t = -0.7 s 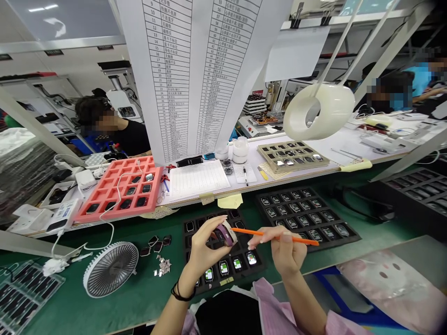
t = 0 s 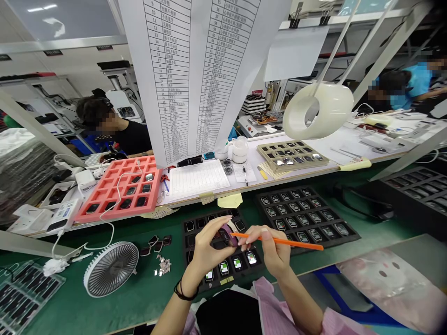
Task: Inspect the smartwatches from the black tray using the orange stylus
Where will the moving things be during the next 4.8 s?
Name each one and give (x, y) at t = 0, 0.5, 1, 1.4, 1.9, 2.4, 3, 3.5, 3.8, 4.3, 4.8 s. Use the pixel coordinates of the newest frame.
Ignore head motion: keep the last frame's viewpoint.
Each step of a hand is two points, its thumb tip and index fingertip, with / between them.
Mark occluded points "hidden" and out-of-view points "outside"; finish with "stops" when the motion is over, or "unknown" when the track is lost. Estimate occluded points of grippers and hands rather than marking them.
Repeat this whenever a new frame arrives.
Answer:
orange stylus: (278, 241) (277, 238) (282, 234) (267, 243) (213, 268) (210, 271) (216, 267) (224, 255) (231, 242) (244, 215) (250, 221)
stacked purple and silver smartwatches: (228, 234) (228, 234) (220, 248) (225, 245) (212, 251) stops
silver smartwatch: (195, 277) (195, 277) (195, 277) (195, 277) (190, 281) (190, 281) (192, 278) (194, 278) (193, 268) (219, 204) (214, 217)
silver smartwatch: (210, 274) (210, 274) (210, 274) (210, 274) (210, 274) (208, 275) (210, 270) (217, 253) (224, 244) (232, 213) (234, 221)
left hand: (233, 239)/(233, 220) (231, 239)/(233, 221) (222, 253)/(222, 244) (234, 252)/(230, 238) (194, 277)/(193, 274) (195, 275)/(199, 276) (195, 274)/(200, 274) (198, 269)/(201, 270) (187, 262)/(192, 262) (208, 213)/(212, 210) (210, 217)/(212, 212)
right hand: (261, 231)/(243, 244) (257, 228)/(241, 242) (270, 223)/(256, 235) (254, 233)/(246, 235) (204, 270)/(206, 270) (205, 270)/(203, 273) (209, 260)/(208, 265) (221, 247)/(218, 249) (227, 235)/(224, 238) (232, 216)/(231, 207) (238, 217)/(232, 213)

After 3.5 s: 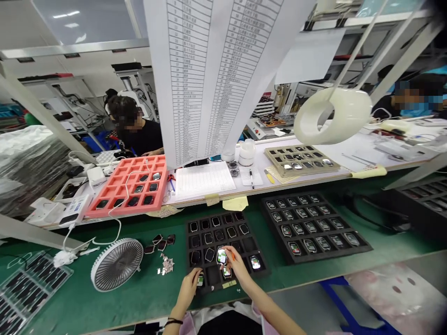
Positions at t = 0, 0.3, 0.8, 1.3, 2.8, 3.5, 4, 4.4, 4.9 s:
orange stylus: (228, 258) (236, 245) (251, 218) (257, 225) (260, 229) (247, 233) (248, 231) stops
silver smartwatch: (199, 278) (196, 270) (224, 215) (223, 223) (212, 221) (209, 226) (212, 229) (212, 227) (214, 234)
silver smartwatch: (221, 255) (229, 246) (238, 216) (240, 223) (240, 228) (231, 228) (233, 229) (232, 228) (237, 234)
left hand: (201, 269)/(204, 271) (192, 262)/(196, 262) (215, 214)/(218, 211) (217, 219)/(218, 213) (213, 231)/(210, 209) (217, 227)/(212, 213) (210, 222)/(212, 213) (217, 227)/(212, 211) (214, 223)/(217, 221)
right hand: (225, 249)/(222, 251) (232, 237)/(229, 240) (239, 218)/(238, 210) (245, 220)/(239, 215) (245, 222)/(238, 220) (231, 235)/(230, 222) (233, 231)/(231, 223) (232, 234)/(231, 222) (235, 225)/(233, 227)

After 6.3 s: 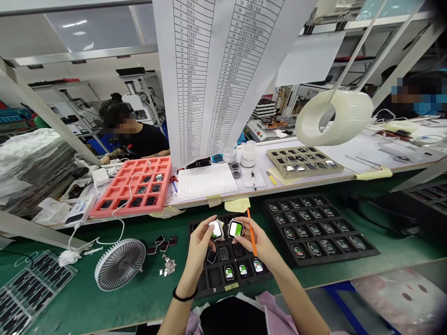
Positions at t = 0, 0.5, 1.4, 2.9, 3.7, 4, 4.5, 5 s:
orange stylus: (252, 233) (254, 231) (252, 227) (246, 235) (255, 237) (254, 236) (253, 236) (279, 239)
silver smartwatch: (216, 230) (219, 229) (220, 228) (230, 235) (232, 238) (233, 238) (233, 238) (231, 234)
left hand: (215, 224)/(217, 217) (223, 231)/(219, 216) (223, 228)/(220, 215) (228, 239)/(238, 223) (234, 242)/(238, 223) (231, 243)/(238, 222) (232, 241)/(241, 224) (232, 240)/(233, 221)
right hand: (236, 236)/(235, 222) (238, 225)/(236, 223) (235, 225)/(236, 221) (234, 232)/(230, 218) (238, 233)/(231, 221) (238, 231)/(230, 220) (235, 238)/(229, 222) (277, 223)/(255, 235)

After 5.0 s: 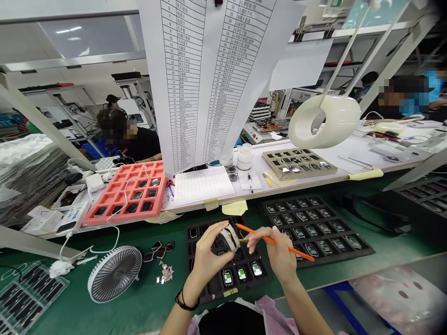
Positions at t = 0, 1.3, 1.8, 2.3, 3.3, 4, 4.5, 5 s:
orange stylus: (275, 243) (277, 245) (273, 247) (272, 250) (280, 244) (256, 237) (263, 242) (262, 236)
silver smartwatch: (228, 239) (230, 239) (229, 241) (229, 241) (230, 241) (224, 236) (218, 232) (206, 242)
silver smartwatch: (233, 235) (235, 235) (234, 237) (234, 237) (235, 237) (231, 233) (237, 236) (244, 230)
left hand: (229, 245)/(230, 226) (227, 247)/(232, 227) (226, 248)/(231, 227) (228, 249)/(234, 229) (230, 247)/(233, 227) (235, 246)/(227, 221) (227, 238)/(217, 218) (210, 248)/(208, 234)
right hand: (273, 227)/(251, 240) (266, 228)/(250, 249) (262, 229)/(246, 253) (261, 233)/(244, 256) (268, 226)/(255, 252) (232, 235)/(250, 238) (242, 229)/(257, 240) (250, 226)/(260, 238)

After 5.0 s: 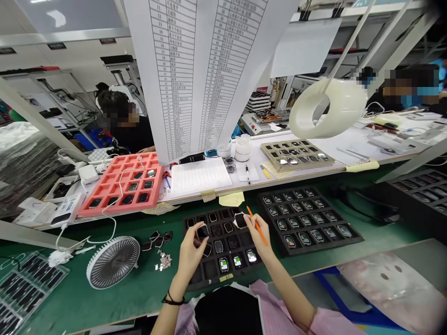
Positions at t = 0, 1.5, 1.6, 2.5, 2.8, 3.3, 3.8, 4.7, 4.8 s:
orange stylus: (257, 226) (239, 256) (238, 258) (251, 221) (257, 222) (259, 224) stops
silver smartwatch: (202, 233) (197, 276) stops
silver smartwatch: (240, 221) (246, 240) stops
silver smartwatch: (223, 264) (227, 263) (227, 263) (220, 222) (220, 223) (218, 223) (221, 225) (218, 219) (219, 219)
purple smartwatch: (237, 261) (237, 258) (236, 259) (238, 222) (241, 224) (240, 226) (241, 225) (240, 220) (238, 222)
left hand: (206, 238)/(204, 225) (224, 262)/(225, 260) (225, 259)/(226, 262) (223, 225)/(220, 212) (218, 213)/(223, 209) (223, 218)/(222, 209) (220, 216)/(223, 210) (224, 225)/(215, 201) (224, 224)/(217, 202)
right hand: (246, 217)/(256, 228) (238, 254)/(234, 256) (237, 256)/(233, 258) (238, 220)/(236, 214) (244, 218)/(239, 213) (245, 219)/(240, 211) (242, 219)/(239, 212) (237, 230)/(238, 210) (235, 229)/(236, 210)

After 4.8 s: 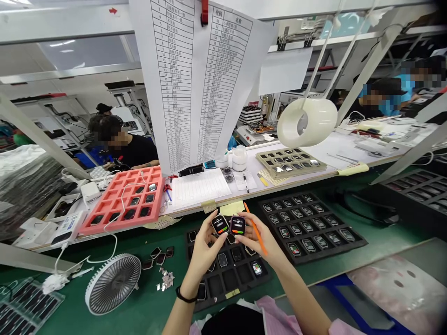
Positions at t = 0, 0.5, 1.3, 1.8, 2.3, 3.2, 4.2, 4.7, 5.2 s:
silver smartwatch: (220, 224) (217, 225) (219, 226) (221, 237) (221, 229) (220, 228) (218, 230) (219, 239) (221, 234)
purple smartwatch: (237, 225) (237, 223) (237, 225) (243, 233) (239, 227) (241, 225) (240, 226) (247, 230) (244, 227)
left hand: (225, 231)/(218, 210) (216, 224)/(216, 213) (225, 230)/(219, 214) (220, 225)/(224, 227) (223, 227)/(222, 218) (220, 227)/(219, 217) (225, 229)/(221, 222) (222, 226)/(223, 230) (222, 226)/(224, 224)
right hand: (236, 236)/(236, 217) (238, 229)/(236, 215) (236, 232)/(236, 216) (241, 223)/(238, 222) (238, 227)/(236, 218) (240, 227)/(238, 217) (236, 232)/(237, 218) (246, 220)/(242, 221) (238, 231)/(240, 219)

